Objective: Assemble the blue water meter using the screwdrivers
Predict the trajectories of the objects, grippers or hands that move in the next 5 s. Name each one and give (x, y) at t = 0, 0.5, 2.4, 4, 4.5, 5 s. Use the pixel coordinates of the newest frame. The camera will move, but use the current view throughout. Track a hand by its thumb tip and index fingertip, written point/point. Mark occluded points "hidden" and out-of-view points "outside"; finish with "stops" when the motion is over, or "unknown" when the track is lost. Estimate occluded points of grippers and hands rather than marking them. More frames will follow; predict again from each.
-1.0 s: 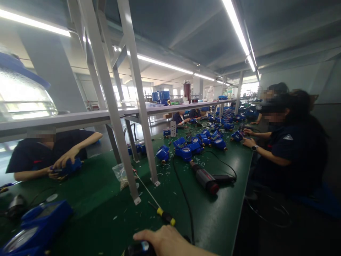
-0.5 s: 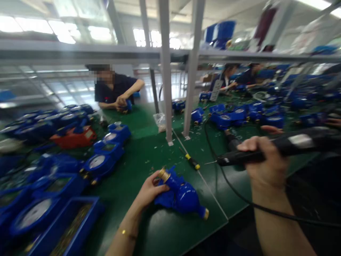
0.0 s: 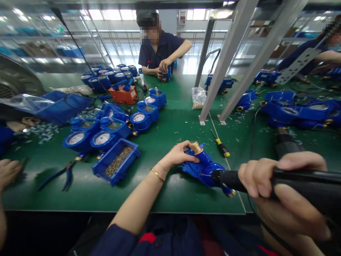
blue water meter: (205, 169) (202, 168) (201, 168) (196, 163) (204, 175) (203, 176)
black electric screwdriver: (277, 186) (260, 182) (224, 186) (192, 187) (227, 144) (239, 129)
left hand: (199, 162)/(194, 151) (200, 163)/(196, 151) (195, 163)/(198, 150) (196, 161)/(185, 160) (195, 162)/(187, 159) (183, 157)/(184, 159)
right hand: (270, 184)/(279, 172) (234, 182)/(242, 172) (215, 186)/(220, 177) (179, 189)/(173, 189) unknown

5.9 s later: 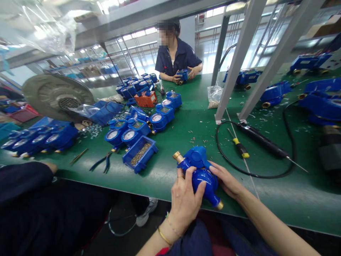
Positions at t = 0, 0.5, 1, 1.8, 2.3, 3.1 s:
blue water meter: (200, 176) (199, 157) (179, 159) (198, 165) stops
blue meter display cover: (197, 155) (199, 142) (176, 145) (196, 150) (199, 149) (268, 121)
left hand: (201, 180)/(194, 169) (188, 152)/(188, 149) (179, 155)/(168, 141) (195, 160)/(185, 138) (197, 157)/(183, 135) (199, 163)/(192, 144)
right hand: (209, 167)/(199, 162) (204, 164)/(207, 146) (191, 169)/(187, 163) (199, 161)/(200, 140) (197, 158)/(200, 136) (278, 130)/(256, 120)

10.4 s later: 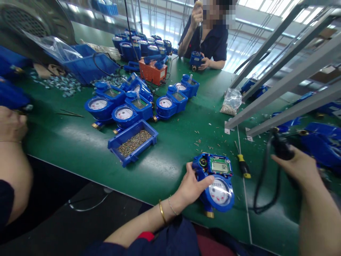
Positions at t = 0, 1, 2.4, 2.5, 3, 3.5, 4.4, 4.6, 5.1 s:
blue water meter: (215, 182) (220, 183) (224, 182) (223, 181) (223, 180) (223, 179) (218, 172) stops
black electric screwdriver: (283, 151) (267, 166) stops
left hand: (214, 177)/(199, 165) (224, 201)/(208, 165) (220, 191)/(228, 162) (219, 192)/(226, 161) (221, 189)/(222, 159) (220, 187)/(221, 160) (221, 179)/(215, 155) stops
right hand: (270, 155)/(281, 154) (217, 175)/(233, 154) (221, 193)/(237, 171) (223, 194)/(235, 171) (221, 194)/(229, 169) (223, 193)/(229, 169) (218, 188)/(223, 159) stops

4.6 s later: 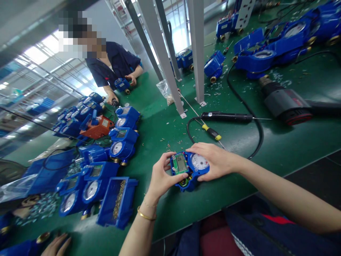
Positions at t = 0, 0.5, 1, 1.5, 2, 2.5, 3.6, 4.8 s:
blue water meter: (188, 168) (188, 168) (191, 171) (189, 159) (186, 153) stops
yellow and black screwdriver: (208, 129) (208, 129) (208, 129) (218, 123) (217, 161) (211, 161) (214, 164) (206, 172)
left hand: (189, 175)/(176, 156) (188, 174)/(175, 156) (186, 201)/(173, 154) (202, 183)/(172, 158) (200, 173)/(169, 153) (199, 172)/(170, 153) (197, 172)/(170, 152) (193, 169)/(171, 151)
right hand: (198, 180)/(186, 152) (197, 180)/(185, 152) (201, 180)/(188, 154) (216, 130)/(217, 127) (218, 166)/(217, 159) (219, 161)/(220, 165) (215, 168)/(221, 165) (208, 178)/(212, 171)

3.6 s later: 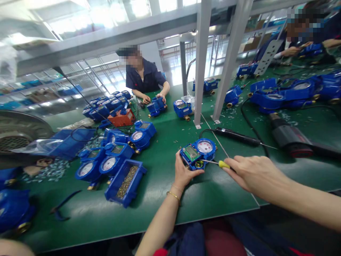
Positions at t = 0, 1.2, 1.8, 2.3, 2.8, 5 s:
yellow and black screwdriver: (224, 165) (217, 166) (221, 148) (213, 146) (216, 147) (215, 144)
left hand: (205, 172)/(183, 151) (202, 167)/(184, 150) (198, 169)/(182, 147) (199, 170)/(178, 143) (199, 165)/(181, 147) (187, 166)/(171, 148)
right hand: (225, 167)/(229, 167) (220, 168)/(223, 167) (225, 148)/(227, 147) (219, 142)/(219, 146) (222, 148)/(224, 150) (201, 149)/(200, 145)

